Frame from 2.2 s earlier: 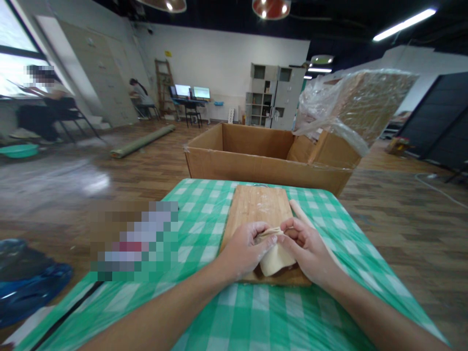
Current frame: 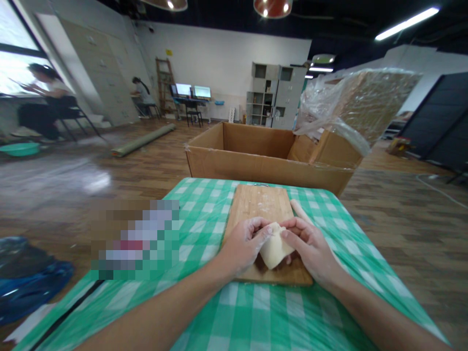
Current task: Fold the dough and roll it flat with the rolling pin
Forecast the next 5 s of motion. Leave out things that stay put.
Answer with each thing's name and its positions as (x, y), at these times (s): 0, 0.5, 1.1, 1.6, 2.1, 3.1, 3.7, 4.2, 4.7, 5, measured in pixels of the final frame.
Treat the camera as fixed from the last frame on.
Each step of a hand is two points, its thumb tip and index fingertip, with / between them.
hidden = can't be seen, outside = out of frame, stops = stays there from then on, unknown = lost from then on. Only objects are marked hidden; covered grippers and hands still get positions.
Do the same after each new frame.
pale folded dough: (275, 246) (277, 250) (280, 257) (281, 246) (281, 250) (282, 247) (285, 241) (285, 253) (287, 249) (288, 245)
left hand: (279, 229)/(276, 235) (282, 234)/(280, 241) (284, 242)/(274, 217) (283, 237)/(281, 240) (282, 236)/(282, 240) (282, 232)/(282, 238) (285, 231)/(281, 237) (285, 240)/(283, 244) (287, 241)/(280, 247) (286, 241)/(279, 245)
right hand: (281, 231)/(281, 232) (281, 233)/(279, 236) (278, 236)/(272, 238) (284, 229)/(280, 231) (280, 236)/(270, 230) (282, 231)/(277, 230) (285, 229)/(283, 232) (282, 234)/(281, 242) (282, 234)/(282, 241) (287, 229)/(283, 234)

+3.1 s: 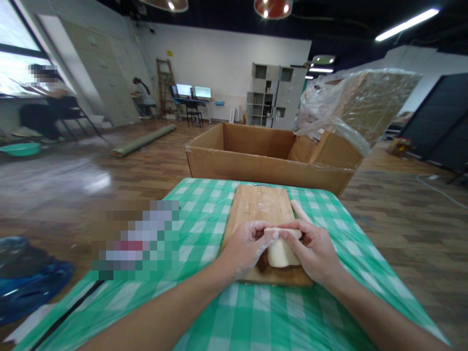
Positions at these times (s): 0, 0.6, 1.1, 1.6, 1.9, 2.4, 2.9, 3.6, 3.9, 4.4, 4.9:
left hand: (283, 233)/(282, 239) (285, 232)/(282, 238) (286, 241)/(284, 244) (287, 241)/(281, 247) (286, 241)/(280, 246) (284, 237)/(283, 240) (282, 234)/(280, 234) (289, 242)/(284, 242) (288, 242)/(282, 240) (282, 232)/(280, 234) (281, 232)/(278, 233)
right hand: (282, 232)/(277, 230) (286, 229)/(283, 232) (282, 235)/(282, 242) (283, 234)/(283, 241) (288, 229)/(283, 234) (284, 234)/(282, 237) (283, 236)/(281, 235) (283, 238)/(279, 239) (285, 235)/(280, 237) (282, 238)/(279, 243) (282, 237)/(280, 241)

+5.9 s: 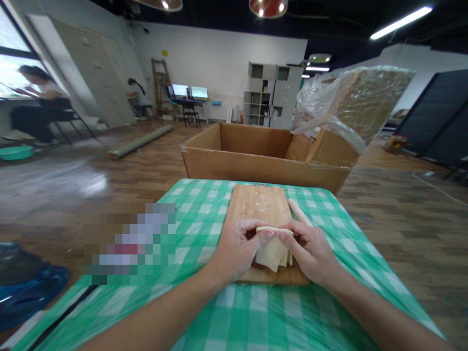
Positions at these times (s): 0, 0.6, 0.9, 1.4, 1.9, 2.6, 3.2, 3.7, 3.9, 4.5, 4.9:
pale folded dough: (274, 249) (275, 249) (270, 254) (269, 250) (273, 248) (273, 239) (275, 255) (279, 258) (277, 261) (279, 251) (277, 251)
left hand: (277, 233)/(279, 235) (277, 233)/(277, 234) (277, 235)/(274, 236) (274, 233)/(270, 234) (277, 232)/(274, 233) (274, 223)/(273, 226) (279, 234)/(279, 244) (280, 238)/(277, 252) (281, 239)/(279, 252) (283, 237)/(283, 237) (281, 236)/(277, 241)
right hand: (278, 237)/(273, 240) (280, 234)/(279, 244) (277, 237)/(276, 247) (278, 237)/(276, 249) (282, 230)/(282, 243) (282, 229)/(285, 239) (278, 237)/(287, 252) unknown

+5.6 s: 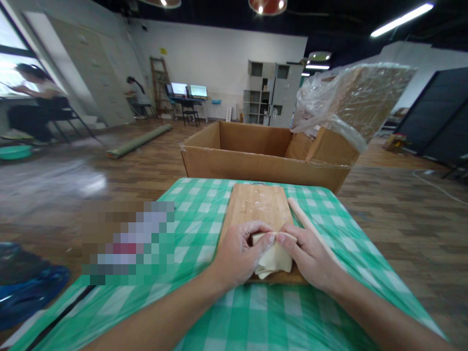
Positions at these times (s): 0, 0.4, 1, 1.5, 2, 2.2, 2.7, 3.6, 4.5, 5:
pale folded dough: (273, 254) (279, 247) (276, 250) (274, 251) (280, 255) (281, 257) (284, 255) (282, 244) (280, 248) (275, 249)
left hand: (278, 238)/(277, 241) (281, 234)/(277, 235) (280, 233)/(276, 239) (279, 232)/(277, 242) (284, 239)/(283, 248) (284, 240)/(283, 250) (286, 244)/(282, 255) (268, 227)/(277, 227) (281, 234)/(278, 242) (273, 228)/(274, 237)
right hand: (279, 236)/(284, 257) (283, 235)/(285, 249) (279, 239)/(280, 249) (278, 240)/(281, 252) (282, 234)/(281, 246) (281, 234)/(283, 246) unknown

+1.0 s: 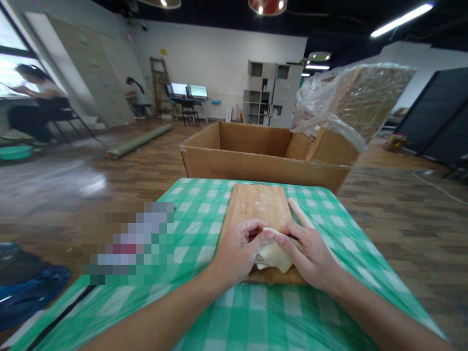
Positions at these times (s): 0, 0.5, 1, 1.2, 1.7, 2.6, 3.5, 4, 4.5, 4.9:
left hand: (279, 233)/(275, 239) (279, 233)/(277, 242) (283, 240)/(283, 248) (284, 240)/(283, 250) (285, 244)/(281, 255) (268, 227)/(277, 227) (280, 234)/(278, 242) (272, 228)/(273, 237) (271, 229)/(272, 237) (274, 228)/(275, 240)

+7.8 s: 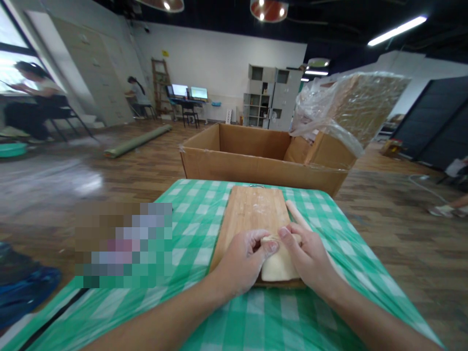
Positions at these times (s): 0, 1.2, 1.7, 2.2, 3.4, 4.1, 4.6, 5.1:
pale folded dough: (279, 258) (273, 266) (273, 267) (275, 261) (284, 235) (281, 243) (281, 250) (280, 256)
left hand: (284, 243)/(279, 256) (273, 237)/(271, 257) (272, 233)/(266, 254) (273, 234)/(268, 249) (286, 243)/(282, 250) (271, 233)/(269, 245) (277, 238)/(271, 251) (280, 236)/(275, 250)
right hand: (284, 229)/(283, 248) (273, 246)/(275, 262) (272, 245)/(277, 264) (268, 249)/(267, 255) (275, 234)/(294, 205) unknown

